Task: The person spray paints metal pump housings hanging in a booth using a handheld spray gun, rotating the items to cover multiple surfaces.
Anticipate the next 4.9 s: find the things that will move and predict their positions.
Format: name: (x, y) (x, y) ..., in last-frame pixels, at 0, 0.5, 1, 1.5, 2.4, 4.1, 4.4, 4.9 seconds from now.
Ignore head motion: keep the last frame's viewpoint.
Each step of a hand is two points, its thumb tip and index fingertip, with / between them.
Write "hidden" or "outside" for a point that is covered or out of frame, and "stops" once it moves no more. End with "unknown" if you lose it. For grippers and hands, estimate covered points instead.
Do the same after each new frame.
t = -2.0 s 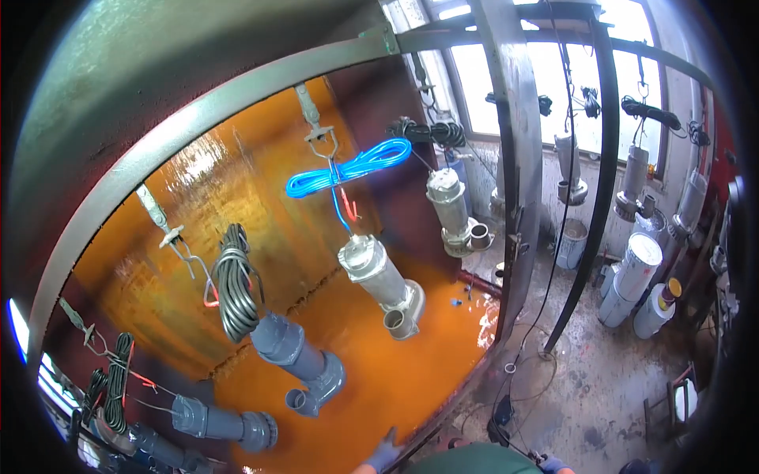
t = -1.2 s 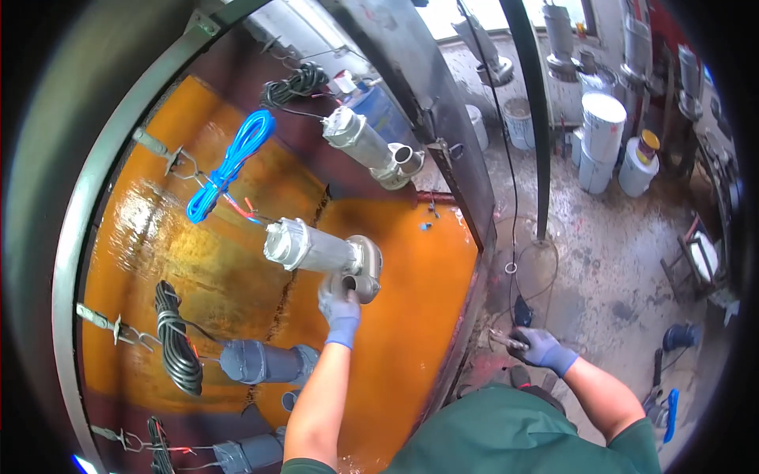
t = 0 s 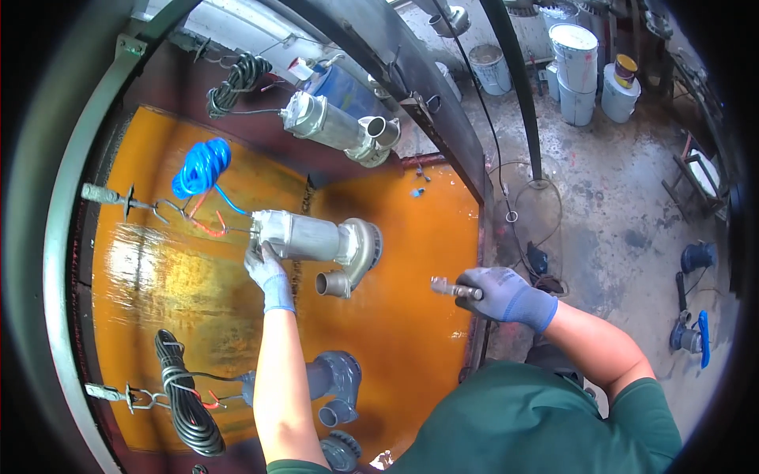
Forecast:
metal pump housing with blue cable: (315, 239) (323, 252) (314, 259) (313, 255) (301, 274) (278, 277) (271, 280) (281, 282)
metal spray gun: (455, 289) (461, 292) (455, 277) (451, 262) (462, 292) (471, 288) (473, 269) (494, 254)
coiled blue cable: (202, 168) (188, 224) (176, 255) (175, 260) (169, 202) (137, 203) (126, 212) (127, 237)
left hand: (264, 242)/(255, 237) (256, 228)/(261, 233) (255, 247)/(250, 235) (249, 287)/(250, 285) (234, 262)/(236, 265) (255, 246)/(251, 235) (242, 253)/(239, 240) (232, 254)/(231, 247)
right hand: (458, 308)/(464, 294) (469, 298)/(476, 284) (462, 285)/(467, 275) (456, 273)/(462, 264) (469, 301)/(469, 295) (473, 291)/(474, 296) (473, 271)/(471, 284) (495, 258)/(496, 262)

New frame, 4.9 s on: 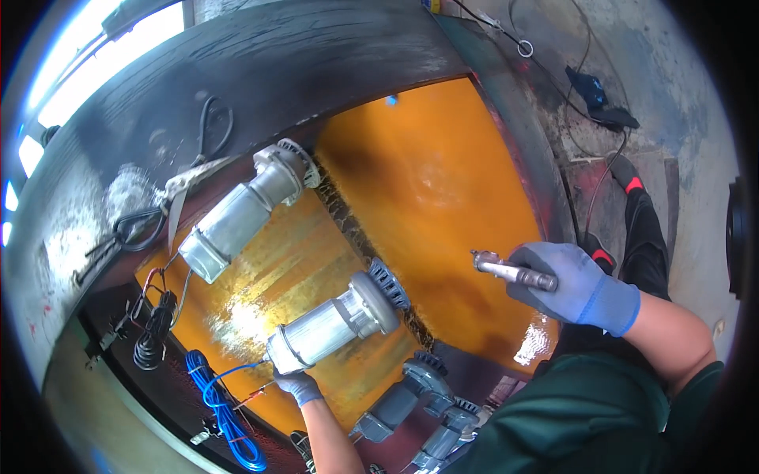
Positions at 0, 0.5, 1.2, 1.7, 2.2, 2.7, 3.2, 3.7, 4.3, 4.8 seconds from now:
metal pump housing with blue cable: (333, 325) (337, 315) (339, 314) (343, 334) (341, 333) (333, 333) (331, 335) (340, 336) (351, 349) (342, 341)
metal spray gun: (510, 271) (465, 349) (479, 312) (493, 301) (485, 281) (472, 263) (474, 273) (472, 289) (475, 310) (445, 347)
coiled blue cable: (222, 411) (233, 402) (238, 400) (246, 432) (255, 437) (255, 423) (251, 415) (239, 395) (225, 391) (221, 406)
left hand: (279, 356)/(276, 343) (279, 352)/(281, 338) (277, 353)/(282, 340) (273, 389)/(288, 366) (283, 378)/(289, 363) (303, 370)/(295, 358) (317, 368)/(304, 357) (275, 383)/(287, 367) (281, 379)/(295, 363) (278, 374)/(284, 360)
right hand: (510, 289)/(518, 282) (472, 366)/(478, 345) (480, 335)/(488, 329) (494, 321)/(503, 311) (483, 300)/(497, 292) (475, 281)/(485, 279) (479, 289)/(490, 286) (478, 306)/(481, 290) (478, 334)/(490, 315) (456, 349)/(464, 331)

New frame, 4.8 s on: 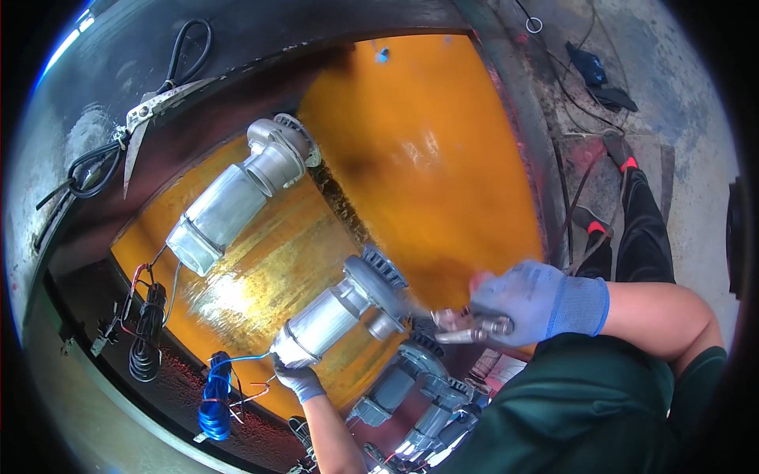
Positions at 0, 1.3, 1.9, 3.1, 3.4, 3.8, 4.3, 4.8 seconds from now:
metal pump housing with blue cable: (336, 315) (342, 325) (343, 313) (346, 331) stops
metal spray gun: (467, 326) (387, 389) (395, 400) (384, 376) (376, 378) (375, 354) (395, 336) (397, 360)
coiled blue cable: (216, 397) (243, 335) (261, 333) (296, 406) (294, 409) (294, 408) (291, 409) (284, 408)
left hand: (272, 355)/(276, 340) (298, 340)/(294, 332) (293, 326)/(291, 325) (313, 351)/(307, 348) (313, 353)/(307, 348) (309, 350)/(304, 345) (312, 356)/(305, 347) (320, 363)/(304, 347)
right hand: (480, 327)/(487, 307) (409, 403)/(403, 396) (409, 412)/(404, 404) (402, 387)/(393, 378) (391, 389)/(382, 375) (390, 370)/(392, 355) (405, 356)/(414, 335) (408, 373)/(413, 354)

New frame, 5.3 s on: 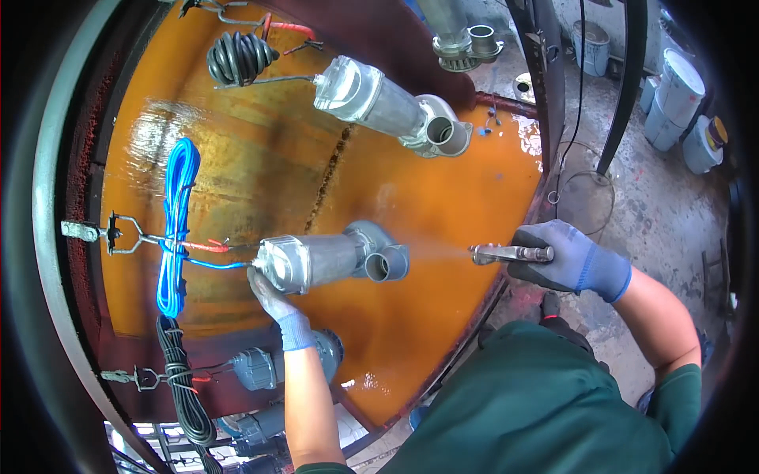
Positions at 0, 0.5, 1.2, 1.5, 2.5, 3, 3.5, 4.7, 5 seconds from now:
metal spray gun: (509, 254) (480, 257) (430, 277) (439, 286) (405, 227) (427, 260) (381, 295) (362, 300) (368, 292)
coiled blue cable: (177, 231) (186, 193) (192, 169) (208, 158) (247, 160) (223, 220) (237, 199) (199, 187) (193, 217)
left hand: (253, 272)/(252, 263) (265, 265)/(253, 255) (268, 255)/(258, 232) (272, 248)/(260, 225) (275, 243)/(273, 216) (272, 240)/(275, 223) (273, 238)/(275, 221) (274, 251)/(266, 247) (282, 253)/(273, 254)
right hand: (516, 278)/(523, 263) (492, 279)/(502, 257) (443, 295)/(456, 273) (449, 296)/(458, 275) (414, 238)/(421, 218) (438, 276)/(438, 257) (391, 304)/(395, 284) (378, 313)/(366, 293) (376, 296)/(376, 275)

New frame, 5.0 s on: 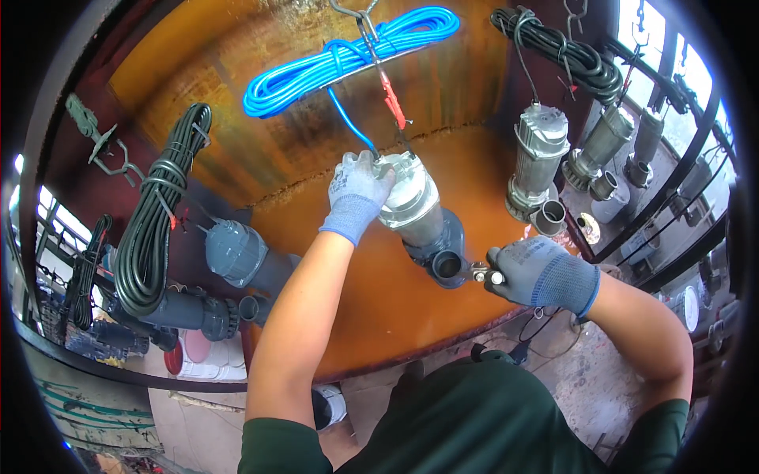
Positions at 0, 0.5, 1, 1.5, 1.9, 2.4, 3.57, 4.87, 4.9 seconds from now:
metal spray gun: (483, 274) (523, 256) (548, 303) (530, 319) (521, 295) (499, 343) (517, 376) (518, 349) (517, 349)
coiled blue cable: (349, 59) (331, 71) (279, 112) (315, 112) (377, 93) (375, 87) (347, 68) (342, 52) (344, 52)
left hand: (390, 172)/(371, 164) (391, 171)/(369, 168) (384, 179)/(370, 167) (375, 196)/(342, 172) (388, 151)/(375, 71) (457, 119)/(452, 53) (445, 77)/(435, 33) (409, 68)/(406, 21) (406, 69)/(403, 21)
right hand: (493, 282)/(501, 265) (523, 277)/(532, 268) (544, 312)/(544, 304) (526, 335)/(529, 328) (515, 313)/(514, 308) (500, 351)/(504, 343) (513, 389)/(517, 380) (514, 357)/(511, 355) (512, 361)/(509, 357)

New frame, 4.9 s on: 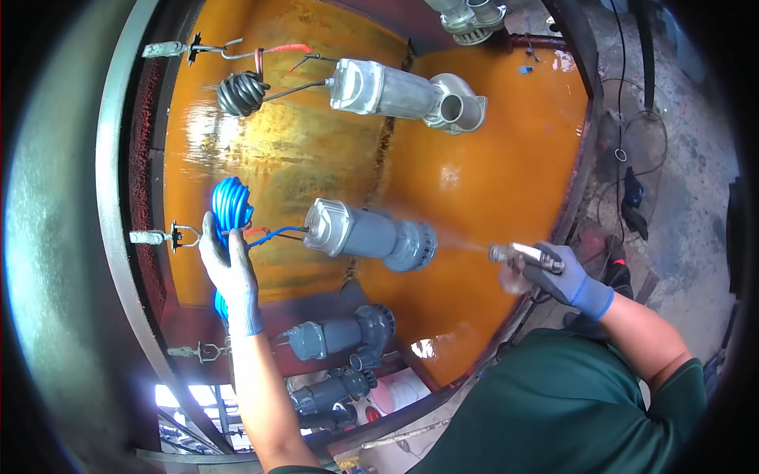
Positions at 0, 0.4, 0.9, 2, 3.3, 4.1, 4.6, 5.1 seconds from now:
metal pump housing with blue cable: (369, 235) (370, 240) (370, 237) (367, 247) (365, 250) (366, 256) stops
metal spray gun: (522, 257) (517, 268) (521, 256) (515, 281) (513, 269) (512, 244) (511, 249) (516, 253)
coiled blue cable: (229, 231) (226, 241) (228, 280) (228, 285) (227, 265) (226, 248) (223, 244) (223, 239)
left hand: (231, 234)/(209, 218) (222, 257)/(202, 240) (206, 288)/(199, 272) (207, 304)/(206, 291) (213, 299)/(217, 294) (217, 282)/(220, 280) (217, 277)/(218, 275) (218, 270)/(221, 268)
right hand: (522, 275)/(522, 270) (521, 275)/(524, 269) (525, 280)/(524, 268) (519, 291)/(517, 278) (527, 277)/(523, 259) (519, 266)/(526, 249) (522, 262)/(524, 247) (528, 257)/(526, 243)

